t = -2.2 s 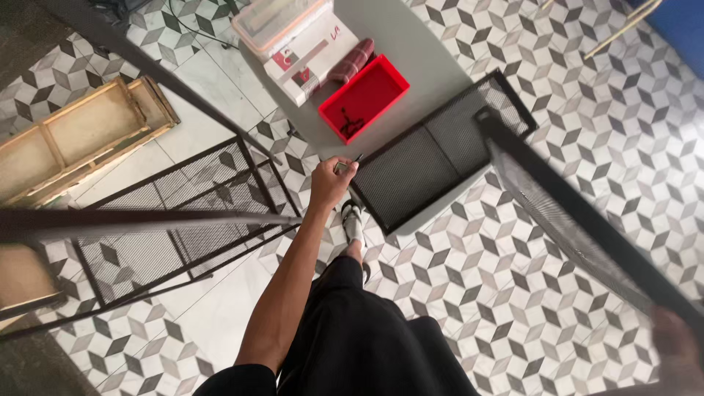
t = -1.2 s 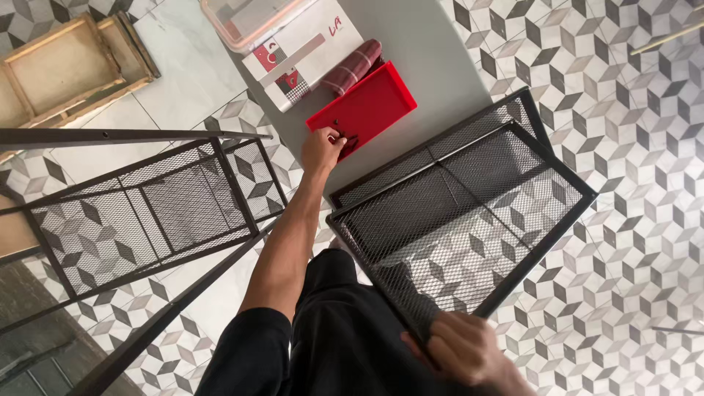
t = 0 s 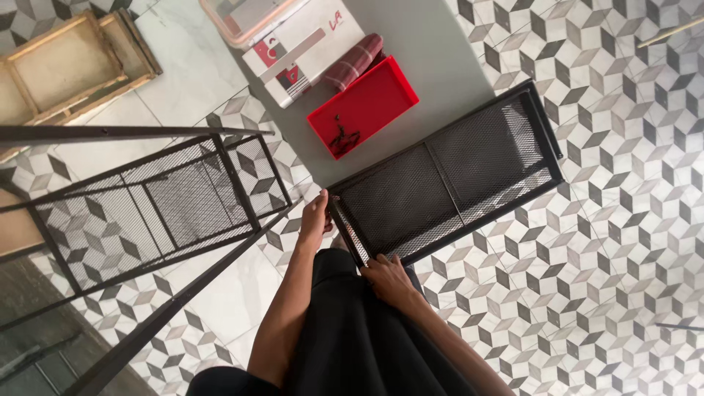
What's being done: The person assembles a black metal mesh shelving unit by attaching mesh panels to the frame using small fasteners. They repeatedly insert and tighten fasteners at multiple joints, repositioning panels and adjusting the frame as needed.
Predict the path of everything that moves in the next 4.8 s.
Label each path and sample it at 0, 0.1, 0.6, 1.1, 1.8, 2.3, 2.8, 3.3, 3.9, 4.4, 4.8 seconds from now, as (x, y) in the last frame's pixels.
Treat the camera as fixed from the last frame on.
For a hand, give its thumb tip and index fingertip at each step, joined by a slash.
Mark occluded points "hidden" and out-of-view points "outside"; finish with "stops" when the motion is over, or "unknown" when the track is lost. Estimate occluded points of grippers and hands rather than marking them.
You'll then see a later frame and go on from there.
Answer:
black metal mesh shelf panel: (445, 184) (447, 185) (452, 175) (442, 168) (296, 254) stops
left hand: (324, 189)/(334, 204) (326, 193)/(335, 203) (318, 227)/(324, 229) (295, 357)/(298, 352) outside outside (254, 392)/(251, 394) (253, 309)/(263, 313) (253, 254)/(264, 246) (238, 245)/(244, 242) (198, 257)/(212, 242)
right hand: (374, 285)/(367, 276) (375, 282)/(369, 275) (374, 264)/(370, 261) (374, 256)/(365, 245) (435, 337)/(435, 331) (377, 357)/(376, 350) (360, 374)/(361, 370) (309, 304)/(309, 303) (261, 253)/(254, 250) (265, 238)/(263, 238) (255, 236)/(250, 234)

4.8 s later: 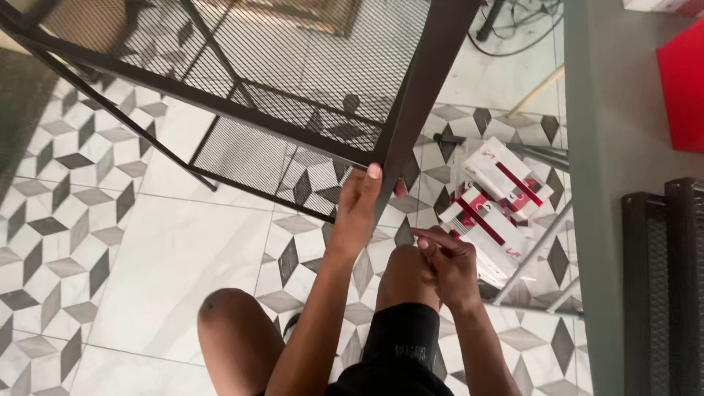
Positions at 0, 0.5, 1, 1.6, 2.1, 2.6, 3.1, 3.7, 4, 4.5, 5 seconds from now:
silver hex key: (416, 243) (410, 216) (407, 192) (400, 180) (401, 177) (402, 182) (405, 185) (399, 185) (404, 188) (406, 186) (425, 173)
left hand: (376, 164)/(397, 172) (374, 169)/(403, 187) (372, 174)/(395, 196) (371, 166)/(389, 190) (372, 166)/(393, 191) (373, 168)/(393, 191) (373, 167)/(397, 192) (372, 165)/(398, 179) (376, 165)/(399, 184) (375, 165)/(398, 185) (376, 175)/(392, 183)
right hand: (419, 240)/(410, 233) (418, 227)/(413, 211) (412, 199)/(419, 191) (404, 187)/(412, 183) (406, 188)/(411, 182) (403, 185)/(413, 190) (403, 190)/(409, 182) (407, 183)/(406, 203) (400, 197)/(406, 199) (402, 202)/(404, 187) (465, 120)/(461, 121)

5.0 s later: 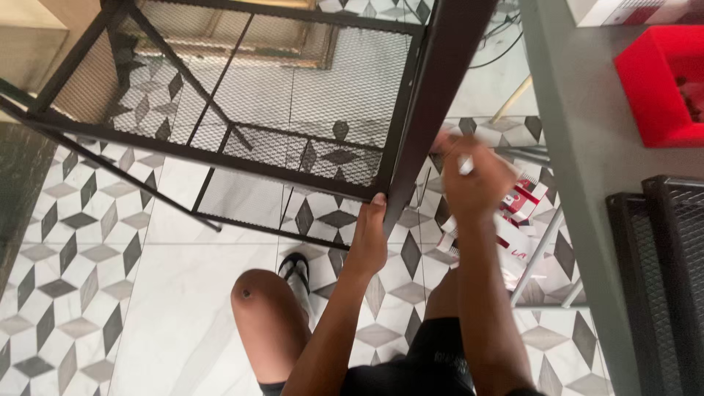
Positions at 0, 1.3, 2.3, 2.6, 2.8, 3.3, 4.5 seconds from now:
silver hex key: (424, 187) (406, 229) (428, 191) (430, 188) (413, 207) (415, 204) (417, 200)
left hand: (377, 193)/(392, 200) (386, 189)/(407, 218) (380, 192)/(402, 209) (380, 191)/(401, 209) (380, 189)/(401, 210) (380, 187)/(406, 206) (379, 192)/(406, 207)
right hand: (455, 136)/(452, 137) (410, 245)/(402, 248) (459, 173)/(437, 171) (445, 178)/(437, 166) (439, 206)/(425, 218) (425, 208)/(410, 208) (432, 191)/(415, 211)

